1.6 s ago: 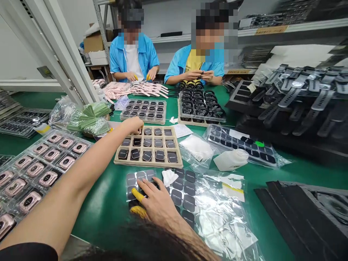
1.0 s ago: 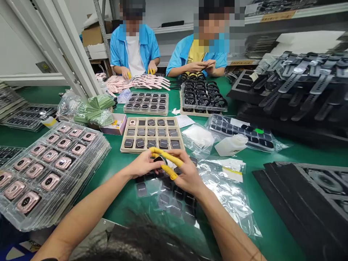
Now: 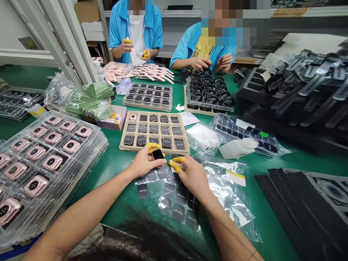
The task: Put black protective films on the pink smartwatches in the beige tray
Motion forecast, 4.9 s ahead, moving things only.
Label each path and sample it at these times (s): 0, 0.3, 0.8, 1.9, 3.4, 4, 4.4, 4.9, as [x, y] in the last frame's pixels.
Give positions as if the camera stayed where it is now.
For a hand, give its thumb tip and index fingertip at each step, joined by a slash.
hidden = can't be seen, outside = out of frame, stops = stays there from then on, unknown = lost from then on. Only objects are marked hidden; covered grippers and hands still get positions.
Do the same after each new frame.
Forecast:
pink smartwatch: [158, 155] [161, 159] [158, 164] [155, 158] [168, 170] stops
small white wiping cloth: [176, 167] [174, 162] [160, 166] [190, 159] stops
clear sheet of black films: [170, 193] [170, 193] [170, 193] [175, 183] [179, 192] stops
left hand: [167, 162]/[160, 150] [168, 172]/[166, 154] [167, 177]/[165, 161] [168, 168]/[160, 155] [170, 181]/[170, 164] stops
right hand: [176, 161]/[174, 160] [177, 160]/[173, 157] [168, 165]/[163, 162] [148, 190]/[142, 179] [169, 169]/[173, 166] stops

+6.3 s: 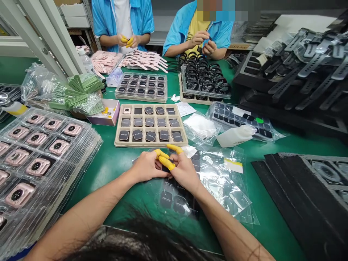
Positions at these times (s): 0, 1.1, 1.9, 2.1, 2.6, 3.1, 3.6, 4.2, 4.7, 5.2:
pink smartwatch: [164, 165] [135, 111] stops
pink smartwatch: [127, 110] hidden [149, 114] [168, 150] [160, 153] [162, 151] [166, 160] [167, 159] [162, 154] [158, 148]
small white wiping cloth: [189, 152] [189, 152] [189, 152] [188, 152] [187, 152] [186, 153] [166, 158] [169, 159] [182, 154] [195, 149]
left hand: [169, 176]/[166, 161] [137, 114]/[130, 102] [146, 113]/[146, 114] [168, 147]/[165, 145] [165, 149]/[163, 149] [169, 154]/[164, 145] [173, 173]/[170, 156] [171, 172]/[169, 156] [167, 170]/[166, 149] [171, 155]/[161, 142]

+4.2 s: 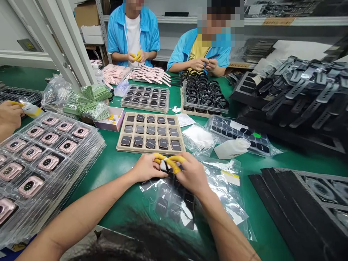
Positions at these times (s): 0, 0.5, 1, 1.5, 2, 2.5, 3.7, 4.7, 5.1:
pink smartwatch: [164, 166] [160, 160] [157, 153] [157, 154] [158, 157] [155, 153] [165, 168] [165, 168] [162, 164]
small white wiping cloth: [166, 166] [180, 162] [192, 158] stops
left hand: [167, 179]/[167, 164] [163, 175]/[165, 156] [168, 162]/[160, 149] [166, 163]/[160, 152] [164, 168]/[160, 155] [163, 162]/[159, 151] [168, 178]/[167, 163] [168, 178]/[166, 163] [166, 174]/[164, 159]
right hand: [171, 165]/[167, 163] [178, 166]/[176, 159] [163, 176]/[161, 153] [161, 172]/[159, 153] [162, 175]/[159, 158] [164, 164]/[161, 159] unknown

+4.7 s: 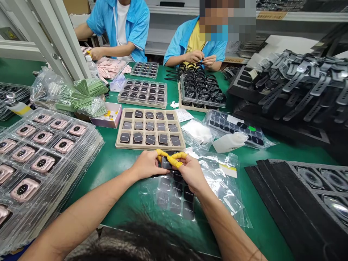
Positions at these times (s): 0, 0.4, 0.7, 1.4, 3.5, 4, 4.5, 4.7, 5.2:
pink smartwatch: [166, 163] [163, 159] [157, 158] [129, 111] [127, 113] [127, 113] [127, 113] [127, 113] hidden
beige tray of watches: [150, 129] [150, 129] [150, 129] [150, 129] [150, 129] [150, 129] [150, 129] [150, 129] [150, 114]
left hand: [169, 174]/[166, 159] [167, 169]/[164, 155] [168, 168]/[163, 153] [135, 116]/[130, 111] unknown
right hand: [166, 159]/[171, 159] [169, 167]/[165, 154] [170, 165]/[162, 153] [150, 182]/[144, 166] unknown

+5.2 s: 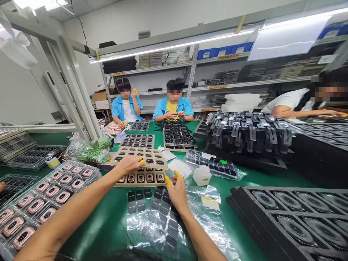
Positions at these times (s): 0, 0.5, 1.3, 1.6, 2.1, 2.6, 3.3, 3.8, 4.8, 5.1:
pink smartwatch: [160, 178] [160, 178] [160, 178] [160, 179] [163, 179] [153, 184] [142, 191] [147, 192] [149, 195] [150, 195]
beige tray of watches: [139, 158] [138, 139] stops
small white wiping cloth: [170, 184] [170, 184] [170, 184] [170, 184] [170, 184] [170, 184] [170, 184] [173, 186] [149, 196] [151, 194]
left hand: [138, 163]/[140, 164] [135, 138]/[136, 140] [150, 157]/[148, 157] [161, 181]/[161, 177] [160, 182]/[159, 183] [153, 182]/[156, 182] [146, 188]/[145, 186] [150, 202]/[149, 188] [148, 206]/[151, 191] [150, 205]/[151, 191]
right hand: [169, 180]/[173, 173] [166, 180]/[167, 173] [168, 179]/[169, 174] [170, 180]/[171, 173] [165, 185]/[164, 178] [161, 189]/[156, 179] [169, 205]/[171, 205] [171, 187]/[171, 186] [150, 198]/[145, 198] [151, 192]/[149, 194]

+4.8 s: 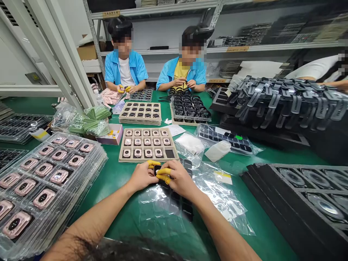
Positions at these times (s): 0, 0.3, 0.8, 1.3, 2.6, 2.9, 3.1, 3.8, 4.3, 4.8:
pink smartwatch: [158, 170] [159, 171] [158, 170] [156, 173] [147, 156] [148, 158] [146, 156] [160, 172] stops
small white wiping cloth: [162, 174] [163, 172] [164, 169] hidden [191, 166] stops
left hand: [158, 182]/[160, 167] [161, 181]/[160, 167] [160, 181]/[160, 168] [161, 183]/[159, 169] [156, 165]/[147, 150] [157, 165]/[150, 154] [155, 165]/[149, 155] [161, 181]/[163, 168] stops
right hand: [161, 174]/[155, 174] [162, 169]/[159, 170] [161, 166]/[160, 169] [162, 167]/[160, 169] [158, 176]/[152, 175] [159, 179]/[152, 180] [156, 178]/[151, 181] [163, 167]/[165, 167] [161, 169]/[163, 168] [161, 170]/[163, 168]

